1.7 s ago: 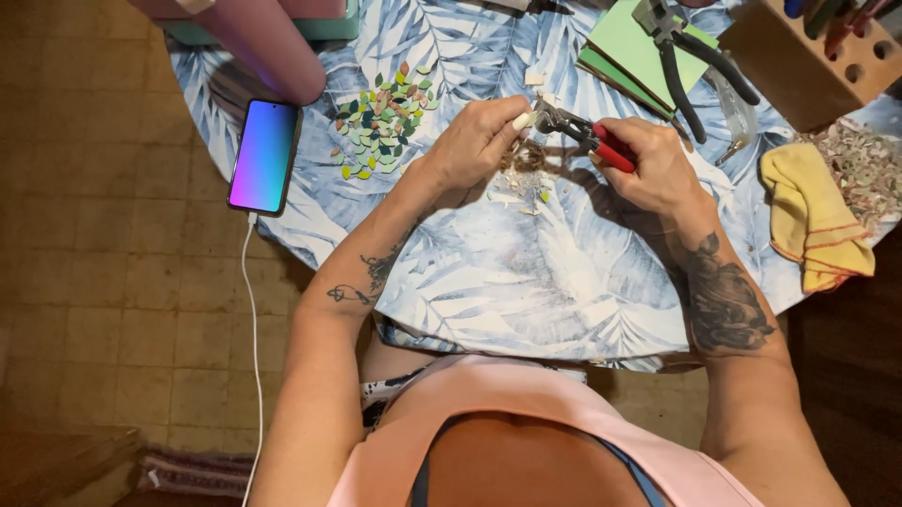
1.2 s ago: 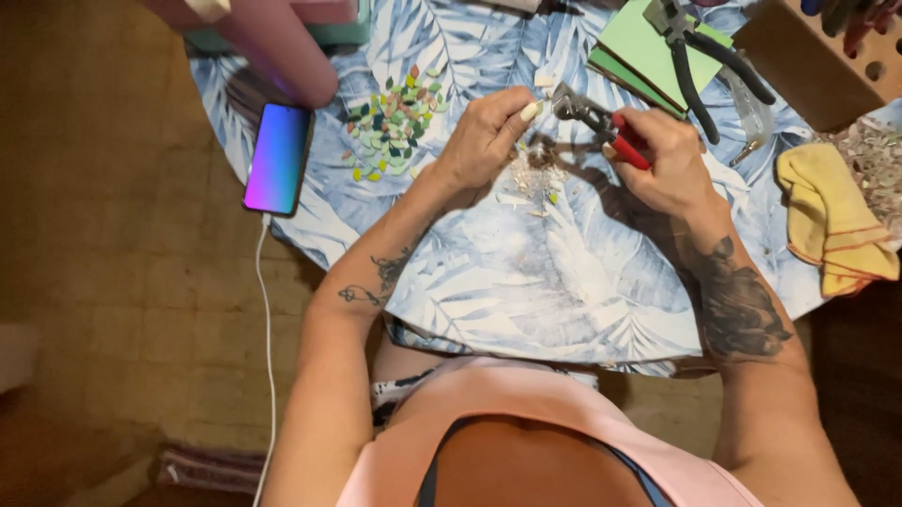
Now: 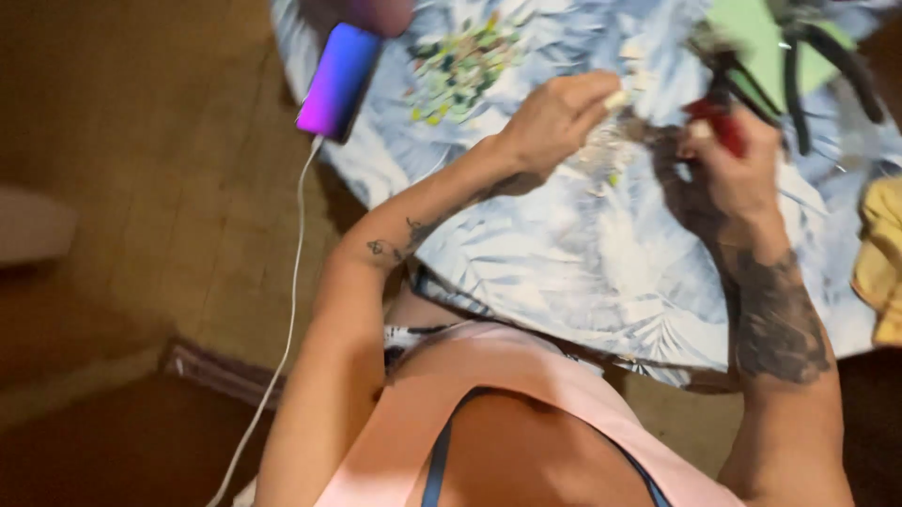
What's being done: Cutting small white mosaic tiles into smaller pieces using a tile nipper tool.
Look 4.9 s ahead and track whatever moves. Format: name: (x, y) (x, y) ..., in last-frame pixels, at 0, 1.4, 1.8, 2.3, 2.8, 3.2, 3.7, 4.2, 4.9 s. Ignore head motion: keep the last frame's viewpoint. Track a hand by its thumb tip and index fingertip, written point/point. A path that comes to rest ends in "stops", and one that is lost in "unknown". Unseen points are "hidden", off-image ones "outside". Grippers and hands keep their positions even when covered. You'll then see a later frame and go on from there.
red-handled tile nipper: (722, 93) (738, 112) (736, 103) (736, 94) (688, 114) (658, 134) stops
small white mosaic tile: (626, 94) hidden hidden (632, 67) (604, 83) (615, 94) (614, 97) (611, 101) (606, 103)
left hand: (613, 103)/(618, 101) (622, 92)/(624, 79) (625, 90)/(639, 87) (615, 76)/(638, 49) (596, 97)/(607, 70) (602, 94)/(610, 79) (606, 100)/(610, 85) (600, 102)/(594, 117) (600, 102)/(582, 120)
right hand: (690, 136)/(687, 117) (703, 137)/(694, 125) (697, 138)/(688, 123) (698, 127)/(688, 124) (689, 144)/(694, 125) (673, 165)/(680, 129) (671, 167)/(678, 126) (674, 168)/(673, 139) (668, 172)/(672, 130)

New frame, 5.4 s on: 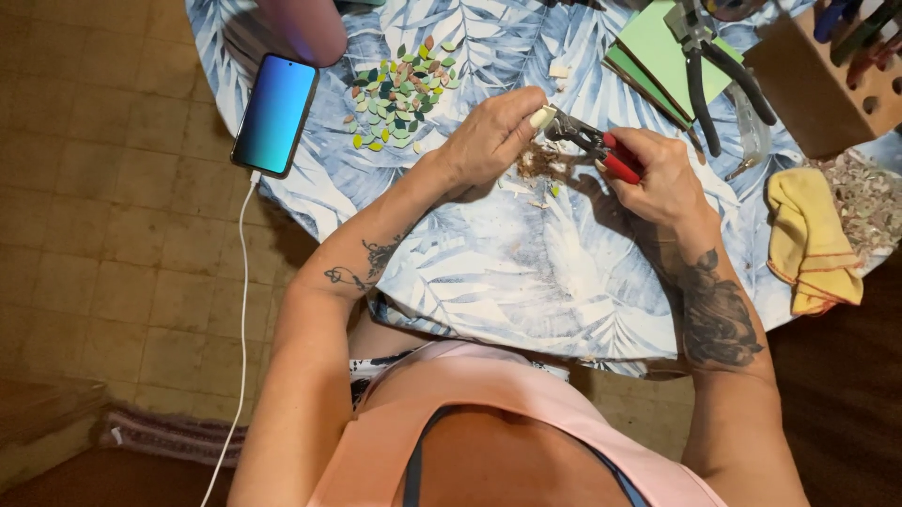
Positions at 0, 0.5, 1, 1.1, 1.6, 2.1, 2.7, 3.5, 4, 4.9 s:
small white mosaic tile: (548, 113) (543, 115) (548, 121) (548, 121) (543, 123) (543, 128) (550, 113) (534, 121) (536, 126) (544, 120)
right hand: (609, 169)/(606, 137) (607, 172)/(604, 135) (614, 176)/(607, 137) (615, 175)/(608, 138) (610, 175)/(604, 136) (612, 178)/(604, 139) (623, 162)/(620, 155) (604, 180)/(600, 140) (601, 182)/(596, 138) (606, 174)/(602, 145)

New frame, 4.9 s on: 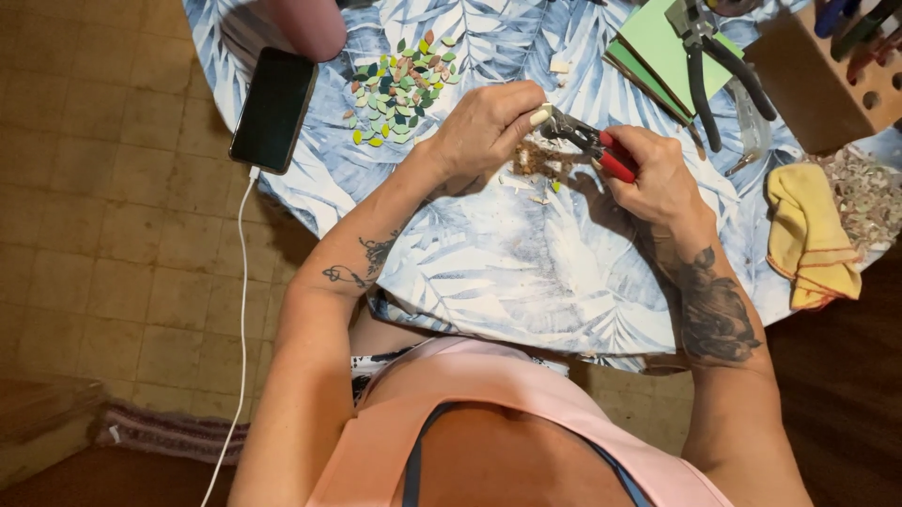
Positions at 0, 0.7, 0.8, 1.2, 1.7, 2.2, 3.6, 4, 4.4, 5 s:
left hand: (540, 113)/(530, 121) (541, 105)/(530, 119) (543, 104)/(532, 119) (542, 104)/(529, 123) (536, 107)/(527, 124) (534, 114)/(529, 120) (534, 116)/(528, 124) (539, 112)/(536, 121) (532, 118)/(533, 125) (522, 123)/(526, 121)

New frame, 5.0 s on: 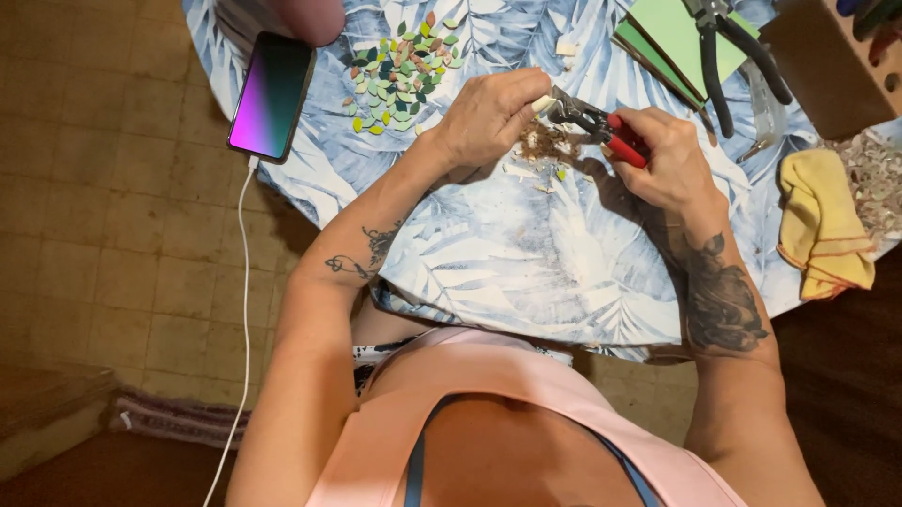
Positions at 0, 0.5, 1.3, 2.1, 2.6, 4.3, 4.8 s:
red-handled tile nipper: (600, 125) (601, 127) (600, 127) (603, 129) (618, 104) (644, 95) (665, 86)
left hand: (526, 108)/(531, 106) (525, 111)/(529, 112) (526, 109)/(527, 111) (531, 108)/(532, 114) (551, 85)/(548, 106) (346, 91)/(342, 90) (464, 70)/(461, 58)
right hand: (614, 155)/(615, 114) (620, 157)/(613, 123) (612, 154)/(611, 117) (622, 147)/(619, 143) (622, 140)/(630, 113) (632, 136)/(637, 114) (648, 127)/(652, 119)

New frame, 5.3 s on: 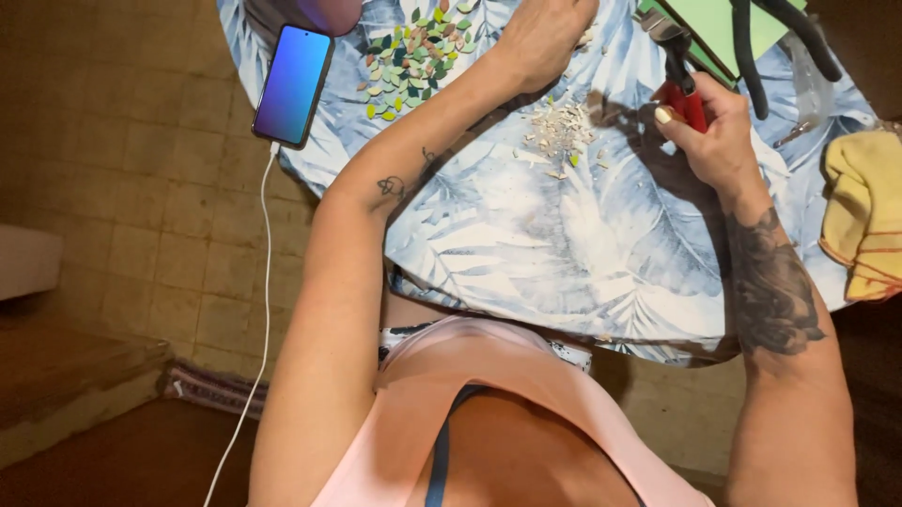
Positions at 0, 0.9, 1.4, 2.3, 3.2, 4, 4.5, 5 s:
red-handled tile nipper: (679, 73) (631, 73) (615, 90) (616, 93) (613, 96) stops
small white mosaic tile: (572, 28) (547, 32) (559, 45) (561, 50) (558, 50) (559, 55) (555, 58) (555, 62)
right hand: (657, 111)/(662, 100) (642, 103)/(647, 87) (626, 118)/(630, 86) (629, 125)/(637, 79) (631, 131)/(633, 86) stops

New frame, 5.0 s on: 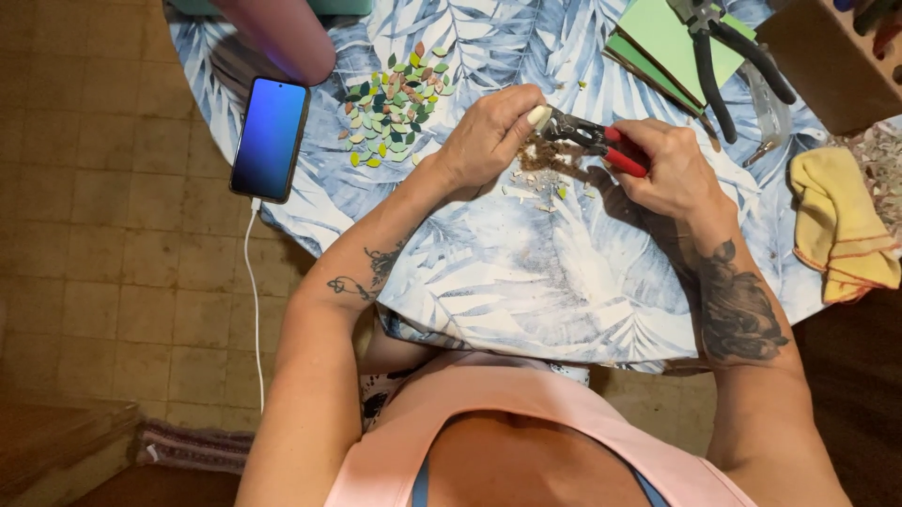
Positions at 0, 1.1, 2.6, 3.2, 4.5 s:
left hand: (540, 112)/(533, 127) (524, 125)/(521, 127) (528, 123)/(529, 127) (517, 126)/(517, 126) (528, 112)/(524, 118)

